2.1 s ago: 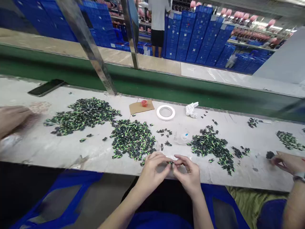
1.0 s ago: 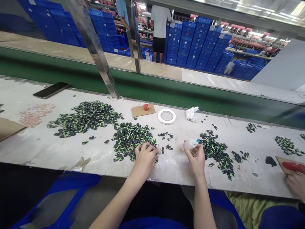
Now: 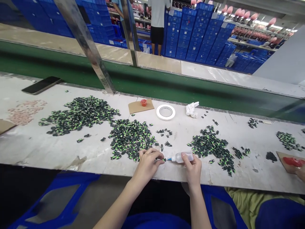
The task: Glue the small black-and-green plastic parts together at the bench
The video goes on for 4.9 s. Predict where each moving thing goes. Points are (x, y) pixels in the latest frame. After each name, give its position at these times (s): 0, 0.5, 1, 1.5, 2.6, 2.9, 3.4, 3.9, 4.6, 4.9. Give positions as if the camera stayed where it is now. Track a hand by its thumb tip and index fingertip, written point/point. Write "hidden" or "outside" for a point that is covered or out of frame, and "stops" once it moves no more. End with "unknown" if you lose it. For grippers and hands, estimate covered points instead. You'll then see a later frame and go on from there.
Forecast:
clear glue bottle with blue nozzle: (183, 157) (181, 157) (181, 157) (182, 157) (184, 140) stops
small black-and-green plastic part: (163, 160) (163, 160) (163, 160) (163, 160) (157, 155) (152, 153) (157, 153) (164, 156) (171, 161) (171, 164)
left hand: (161, 160)/(163, 161) (161, 160)/(163, 160) (162, 160)/(163, 160) (161, 160)/(163, 160) (154, 155)/(157, 156) (149, 153)/(152, 152) (154, 153)/(159, 151) (161, 157)/(166, 157) (168, 163)/(171, 160) (169, 165)/(171, 164)
right hand: (183, 153)/(183, 161) (182, 153)/(182, 160) (182, 153)/(182, 161) (182, 153)/(183, 162) (177, 144)/(187, 140) (163, 148)/(159, 148) (161, 153)/(159, 153) (166, 158)/(166, 160) (173, 164)/(175, 153) (171, 166)/(177, 160)

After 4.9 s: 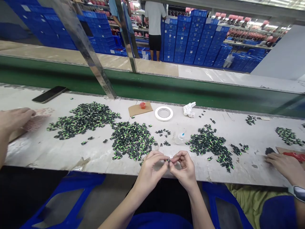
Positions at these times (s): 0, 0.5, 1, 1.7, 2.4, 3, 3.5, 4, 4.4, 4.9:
clear glue bottle with blue nozzle: (181, 138) (181, 138) (180, 139) (186, 151) (179, 150) (179, 150) (180, 151) (181, 150) (183, 141) (179, 138)
small black-and-green plastic part: (169, 161) (192, 150) hidden hidden hidden hidden hidden hidden hidden hidden
left hand: (167, 162)/(169, 160) (161, 153)/(164, 147) (157, 145)/(162, 145) (160, 154)/(165, 147) (160, 154)/(164, 148) (161, 154)/(164, 148) (161, 154)/(164, 149) (161, 153)/(164, 148) (158, 147)/(160, 145) (160, 145)/(163, 147)
right hand: (169, 163)/(174, 157) (194, 152)/(193, 151) (177, 141)/(181, 137) (185, 149)/(184, 147) (179, 147)/(177, 152) (178, 147)/(178, 155) (179, 148)/(180, 156) (181, 147)/(180, 153) (179, 143)/(190, 142) (175, 149)/(179, 144)

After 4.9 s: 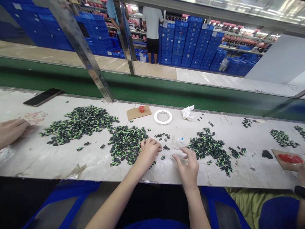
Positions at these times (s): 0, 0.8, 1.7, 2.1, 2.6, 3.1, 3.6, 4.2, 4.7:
clear glue bottle with blue nozzle: (180, 143) (180, 143) (180, 143) (180, 143) (180, 143) (180, 143) (181, 143) (191, 156) (181, 157)
small black-and-green plastic part: (163, 158) (165, 157) (170, 162) (172, 165) (171, 169) hidden hidden hidden hidden
left hand: (159, 149)/(162, 152) (159, 157)/(163, 158) (169, 163)/(170, 162) (169, 167)/(171, 165) (168, 170)/(171, 169) (160, 159)/(164, 154) (148, 147)/(158, 148) (163, 161)/(164, 160) (162, 159)/(164, 159)
right hand: (175, 154)/(179, 149) (168, 157)/(166, 156) (173, 162)/(172, 164) (174, 167)/(173, 165) (173, 170)/(176, 157) (197, 154)/(197, 149) (176, 145)/(181, 142) (187, 157)/(188, 153) (182, 153)/(183, 163)

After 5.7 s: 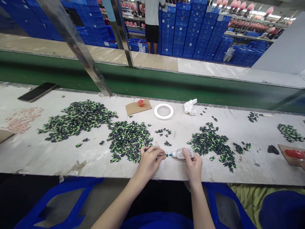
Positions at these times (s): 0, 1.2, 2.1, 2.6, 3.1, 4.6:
clear glue bottle with blue nozzle: (182, 153) (184, 144) (182, 142) stops
small black-and-green plastic part: (166, 155) (165, 158) (166, 157) (166, 156) (167, 153) (173, 161)
left hand: (163, 156)/(165, 156) (164, 149)/(166, 151) (169, 156)/(172, 159) (163, 157)/(166, 158) (161, 153)/(166, 153) (170, 163)/(173, 163)
right hand: (183, 149)/(185, 160) (179, 145)/(188, 142) (172, 155)/(169, 155) (177, 157)/(177, 153) (173, 158)/(170, 155) (173, 164)/(175, 157)

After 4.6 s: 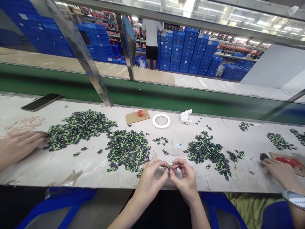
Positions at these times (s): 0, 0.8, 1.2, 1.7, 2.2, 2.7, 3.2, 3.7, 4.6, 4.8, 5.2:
clear glue bottle with blue nozzle: (177, 149) (178, 148) (181, 148) (182, 159) (177, 159) (177, 159) (177, 159) (177, 160) (176, 145) stops
small black-and-green plastic part: hidden hidden (160, 155) (161, 160) (161, 160) (161, 161) (161, 160) (161, 160) (157, 160) (156, 160) (155, 162)
left hand: (167, 170)/(169, 170) (147, 149)/(154, 152) (160, 155)/(160, 158) (158, 160)/(162, 158) (158, 160)/(161, 159) (159, 161)/(161, 159) (159, 160)/(161, 160) (159, 160)/(161, 159) (154, 160)/(159, 160) (151, 160)/(155, 159) (151, 162)/(155, 161)
right hand: (170, 171)/(171, 164) (176, 154)/(180, 147) (178, 153)/(181, 148) (186, 156)/(185, 166) (179, 156)/(180, 166) (178, 156)/(179, 165) (179, 156)/(180, 166) (178, 156)/(180, 166) (171, 145)/(179, 140) (173, 151)/(180, 146) (168, 152)/(164, 154)

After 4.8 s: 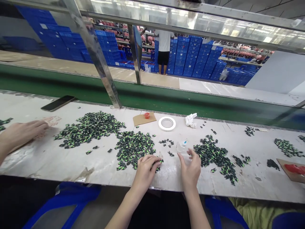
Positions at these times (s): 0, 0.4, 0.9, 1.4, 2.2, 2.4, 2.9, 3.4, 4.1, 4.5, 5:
clear glue bottle with blue nozzle: (182, 147) (182, 147) (182, 147) (182, 147) (182, 147) (182, 147) (182, 147) (182, 147) (184, 149) (187, 157) (182, 161)
small black-and-green plastic part: (162, 161) (161, 163) (165, 161) (167, 163) (171, 166) (171, 168) (169, 167) (183, 161) hidden hidden hidden
left hand: (157, 161)/(161, 160) (157, 163)/(161, 162) (161, 162)/(165, 161) (162, 163)/(166, 163) (168, 167)/(172, 166) (168, 169)/(171, 168) (168, 170)/(172, 170) (167, 167)/(169, 163) (161, 159)/(166, 162) (162, 162)/(166, 160) (163, 163)/(165, 161)
right hand: (178, 153)/(185, 148) (173, 154)/(169, 155) (172, 160)/(170, 159) (169, 163)/(165, 161) (174, 169)/(170, 168) (173, 171)/(170, 170) (169, 171)/(170, 167) (186, 164)/(184, 165) (179, 150)/(184, 148) (187, 157)/(186, 158) (183, 157)/(186, 167)

